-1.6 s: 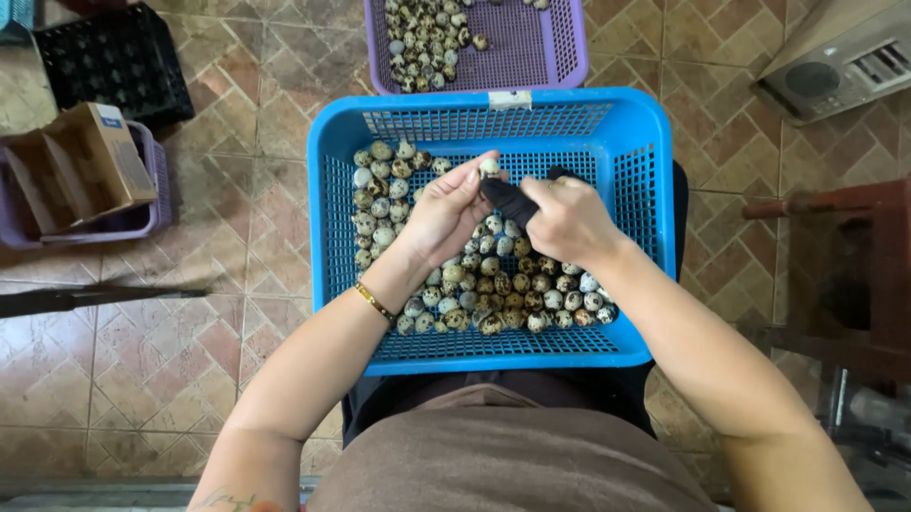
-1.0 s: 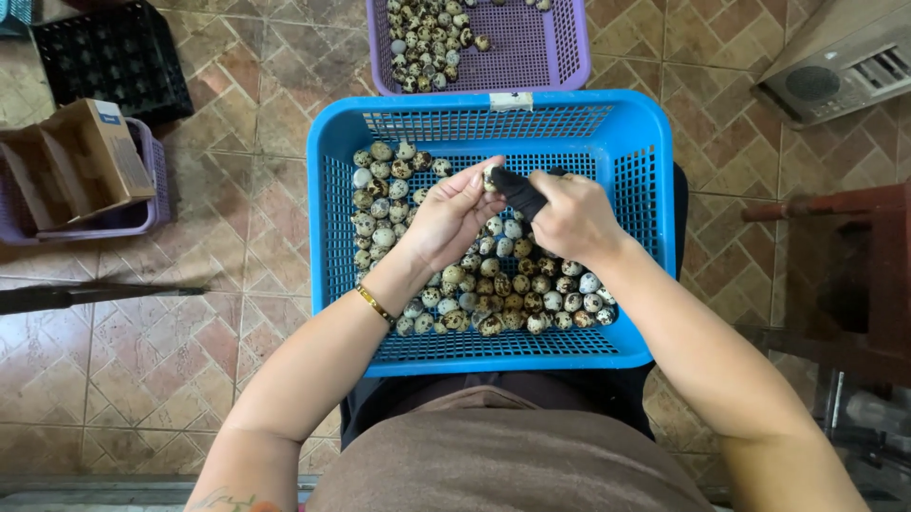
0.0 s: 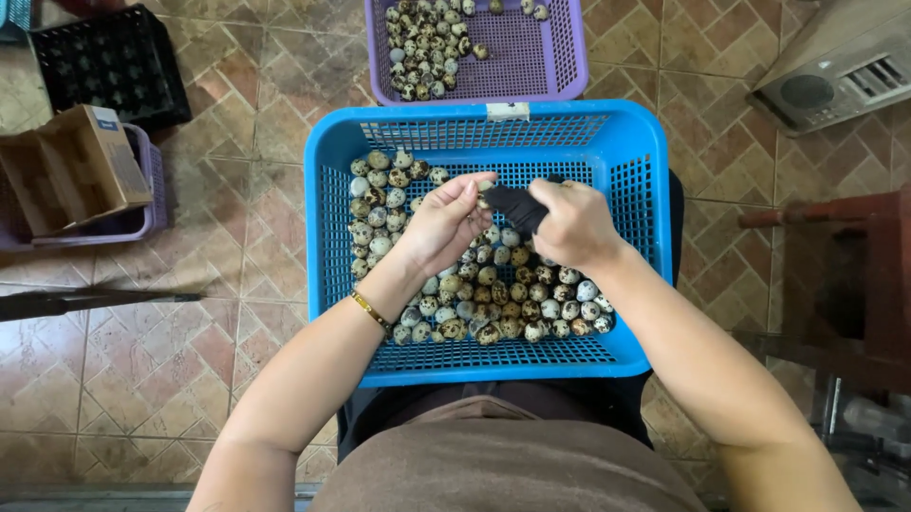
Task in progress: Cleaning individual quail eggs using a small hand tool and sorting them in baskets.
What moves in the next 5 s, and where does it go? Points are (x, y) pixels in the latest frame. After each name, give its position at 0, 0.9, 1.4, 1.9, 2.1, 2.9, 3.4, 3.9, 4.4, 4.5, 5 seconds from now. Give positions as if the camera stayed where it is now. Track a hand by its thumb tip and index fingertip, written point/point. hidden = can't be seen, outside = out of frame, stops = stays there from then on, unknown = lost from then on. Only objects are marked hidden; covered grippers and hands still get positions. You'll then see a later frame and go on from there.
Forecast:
black cloth: (517, 208) (517, 203) (530, 183) (529, 192) (515, 212) (518, 204) (527, 195) (522, 201) (524, 196) (518, 208) (522, 202)
left hand: (473, 184)/(492, 174) (470, 183)/(492, 169) (484, 196)/(501, 178) (489, 200)/(503, 179) (480, 187)/(494, 168) (476, 185)/(495, 166) (487, 197)/(503, 174) (485, 193)/(502, 177) stops
right hand: (551, 210)/(535, 213) (524, 213)/(540, 215) (525, 192)/(534, 191) (545, 192)/(534, 194) (537, 218)/(526, 202) (538, 211)/(527, 194) (549, 199)/(534, 196) (546, 202)/(532, 199) (545, 199)/(541, 204) (535, 212)/(531, 204) (545, 203)/(531, 199)

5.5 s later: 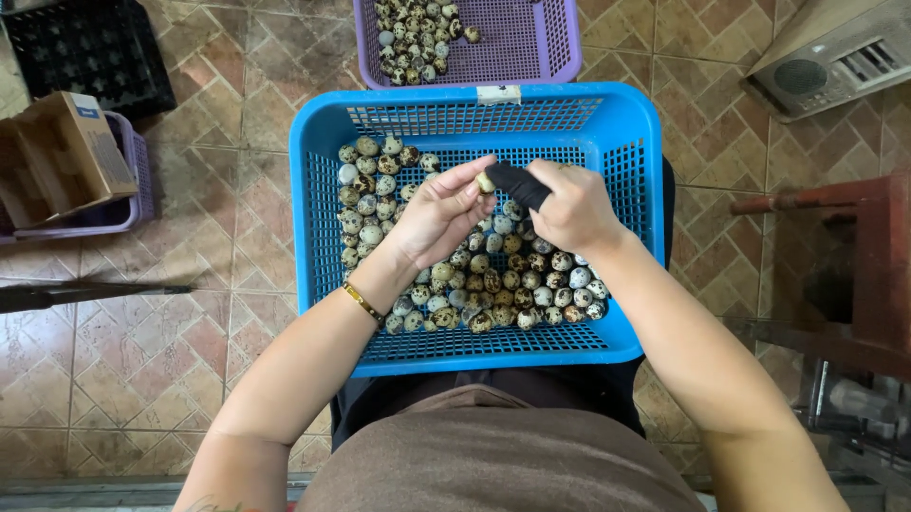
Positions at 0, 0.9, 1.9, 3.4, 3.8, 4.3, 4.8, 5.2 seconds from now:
left hand: (477, 185)/(490, 160) (474, 181)/(483, 155) (472, 179)/(492, 160) (472, 179)/(493, 168) (474, 181)/(496, 172) (469, 177)/(484, 163) (474, 180)/(480, 178) (473, 180)/(478, 166)

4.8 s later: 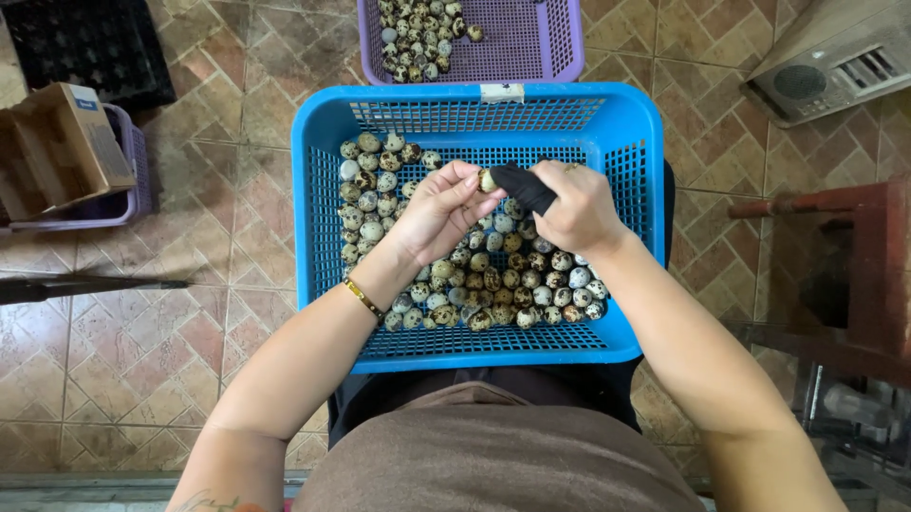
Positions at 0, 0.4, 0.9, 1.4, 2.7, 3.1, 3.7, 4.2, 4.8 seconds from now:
speckled quail egg: (487, 181) (488, 174) (484, 178) (485, 177) (483, 174) (484, 182) (477, 177) outside hidden
black cloth: (524, 188) (517, 196) (523, 187) (517, 194) (523, 186) (519, 191) (618, 208) (621, 222) (626, 226)
left hand: (475, 176)/(481, 174) (475, 176)/(479, 163) (477, 182)/(488, 155) (473, 178)/(490, 155) (472, 176)/(480, 164) (476, 179)/(492, 159) (464, 175)/(484, 154) outside (432, 29)/(431, 30)
right hand: (540, 188)/(528, 178) (539, 189)/(517, 186) (544, 179)/(531, 179) (535, 191)/(517, 183) (542, 185)/(528, 178) (537, 190)/(524, 183) (617, 143)/(669, 164) (645, 166)/(679, 171) (650, 172)/(685, 186)

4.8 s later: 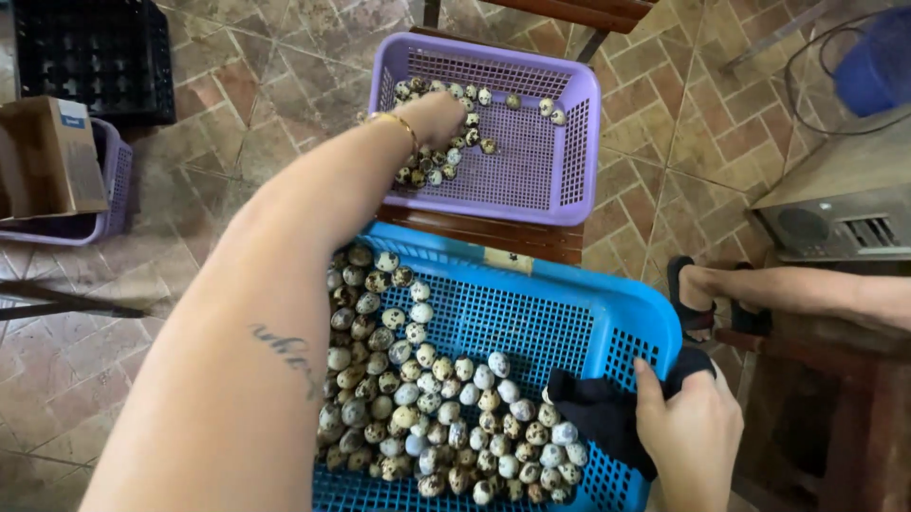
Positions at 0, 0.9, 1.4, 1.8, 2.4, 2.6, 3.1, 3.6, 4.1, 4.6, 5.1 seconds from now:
black cloth: (606, 414) (605, 413) (616, 408) (560, 326) (522, 325) (515, 332) (517, 314) (500, 328) (503, 320) (495, 329) (499, 336)
blue plastic basket: (453, 381) (442, 393) (460, 384) (443, 413) stops
right hand: (641, 364)/(675, 386) (639, 360)/(675, 383) (647, 353)/(696, 371) (547, 368)/(562, 374) (518, 349)/(536, 347) (517, 351)/(533, 351) (533, 351)/(533, 352) (495, 359)/(505, 350) (509, 333)/(499, 340) (509, 337)/(505, 344) (503, 341)/(483, 325)

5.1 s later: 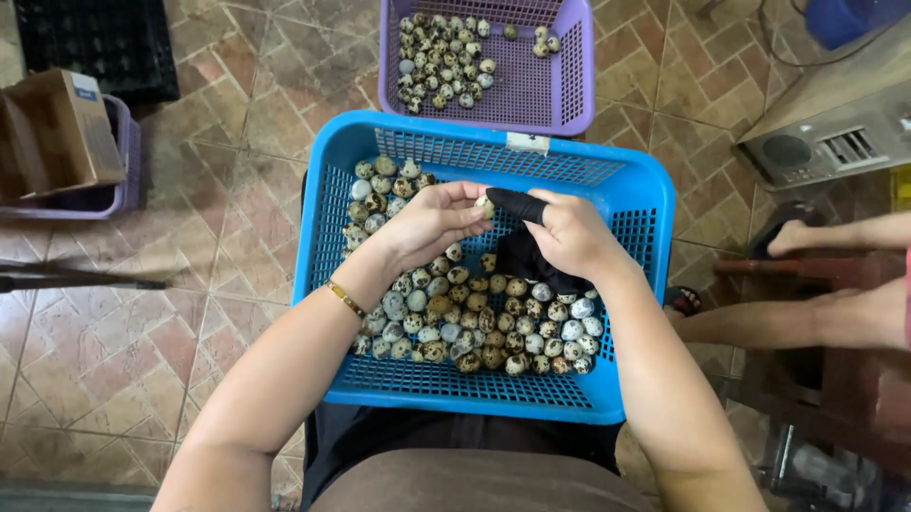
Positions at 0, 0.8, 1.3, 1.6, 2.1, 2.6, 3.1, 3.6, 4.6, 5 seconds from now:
speckled quail egg: (484, 208) (483, 205) (485, 206) (483, 204) (481, 206) (475, 206) (476, 199) (472, 195) (473, 203) (474, 190)
black cloth: (522, 215) (524, 215) (521, 212) (518, 215) (520, 213) (506, 222) (496, 224) (519, 203) (511, 212) (520, 208)
left hand: (483, 211)/(494, 194) (480, 204)/(495, 190) (478, 199)/(496, 186) (475, 195)/(495, 187) (476, 193)/(493, 188) (467, 192)/(487, 191) (466, 188)/(490, 189) (466, 185)/(475, 178) (469, 188)/(477, 190) (471, 187)/(476, 172)
right hand: (526, 217)/(507, 207) (526, 219)/(522, 220) (525, 220)/(521, 218) (520, 220)/(523, 227) (520, 218)/(541, 232) (521, 222)/(537, 235) (520, 225)/(520, 237) (530, 210)/(540, 221) (530, 217)/(525, 220) (536, 209)/(533, 213)

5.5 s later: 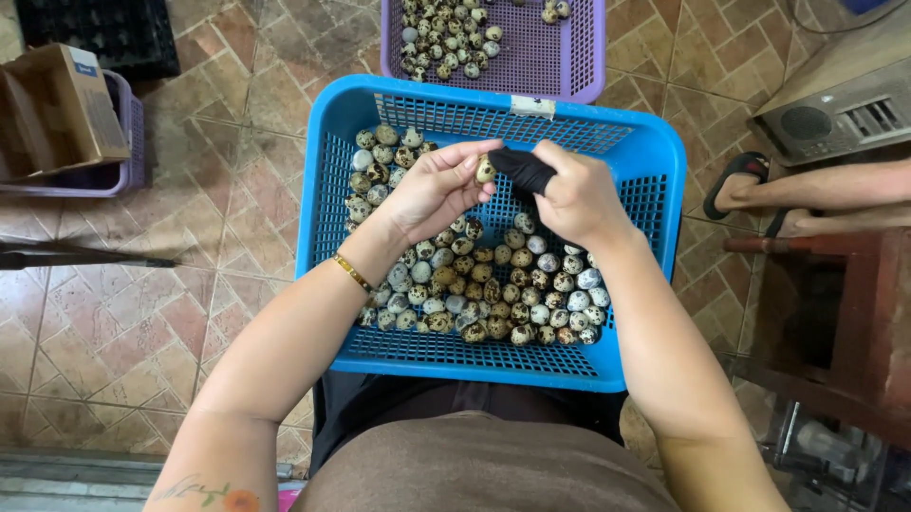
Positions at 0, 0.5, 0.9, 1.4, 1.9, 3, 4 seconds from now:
black cloth: (525, 171) (527, 170) (533, 164) (511, 182) (510, 182) (519, 173) (521, 169)
right hand: (540, 169)/(537, 178) (545, 169)/(537, 178) (543, 175)/(545, 176) (523, 188)/(538, 196) (523, 188)/(542, 200) (522, 183)/(545, 198) (526, 182)/(549, 196)

